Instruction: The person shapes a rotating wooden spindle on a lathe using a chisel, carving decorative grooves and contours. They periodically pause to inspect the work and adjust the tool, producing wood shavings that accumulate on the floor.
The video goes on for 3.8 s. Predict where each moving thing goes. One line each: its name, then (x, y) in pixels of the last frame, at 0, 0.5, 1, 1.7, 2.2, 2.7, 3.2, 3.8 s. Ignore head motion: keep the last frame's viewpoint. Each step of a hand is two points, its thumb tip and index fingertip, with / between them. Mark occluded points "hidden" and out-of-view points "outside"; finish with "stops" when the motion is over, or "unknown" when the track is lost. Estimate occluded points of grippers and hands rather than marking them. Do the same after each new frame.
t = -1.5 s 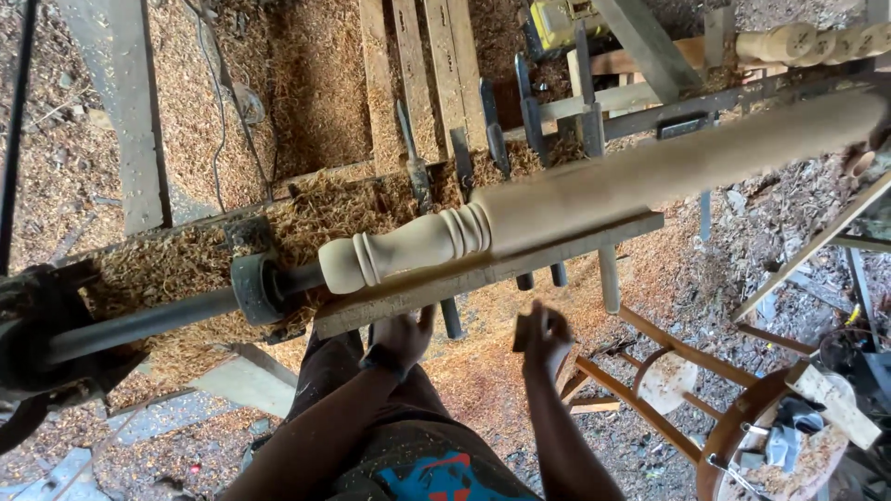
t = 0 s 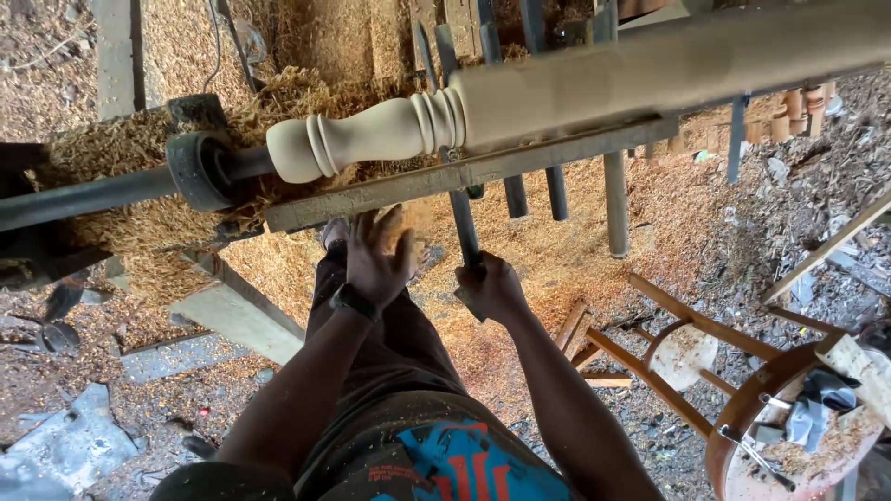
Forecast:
long-handled pointed chisel: (451, 170) (439, 165) (364, 142) (349, 145) (341, 147) stops
dark chisel with wide blade: (503, 118) (503, 118) (503, 118) (476, 168) (470, 142) (436, 121) (442, 125) (450, 115)
small piece of sandpaper: (471, 302) (473, 306) (445, 285) (495, 259) hidden hidden hidden hidden
left hand: (401, 231)/(403, 205) (442, 137)/(422, 128) (472, 198)/(456, 165) (504, 196)/(499, 162) (487, 202)/(484, 180) (459, 189)/(453, 177) (474, 192)/(464, 176) (508, 209)/(492, 190)
right hand: (462, 279)/(471, 276) (465, 276)/(475, 276) (445, 262)/(447, 244) (499, 219)/(502, 196) (507, 188)/(526, 162) (489, 189)/(490, 193) (494, 176)/(502, 183) (512, 189)/(516, 195)

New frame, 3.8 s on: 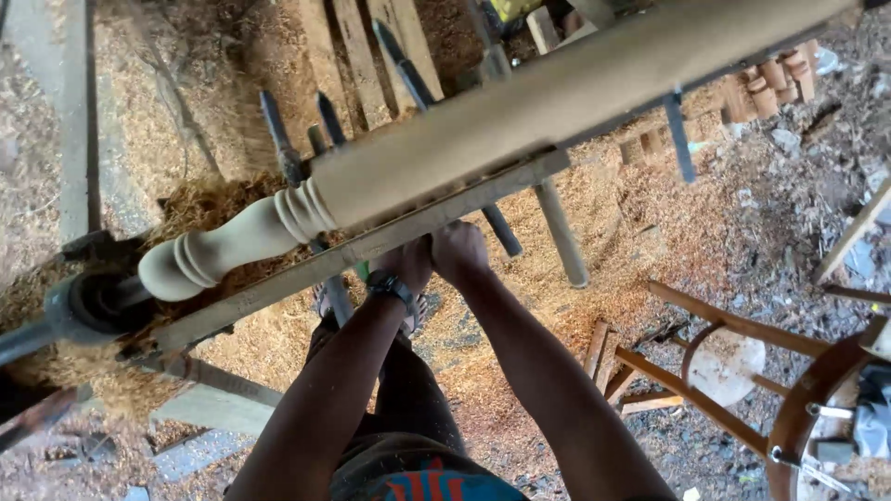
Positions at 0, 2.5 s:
dark chisel with wide blade: (362, 181) (380, 247)
left hand: (442, 259)/(427, 242) (379, 394)/(369, 362)
right hand: (438, 239)/(444, 244) (434, 472)/(433, 474)

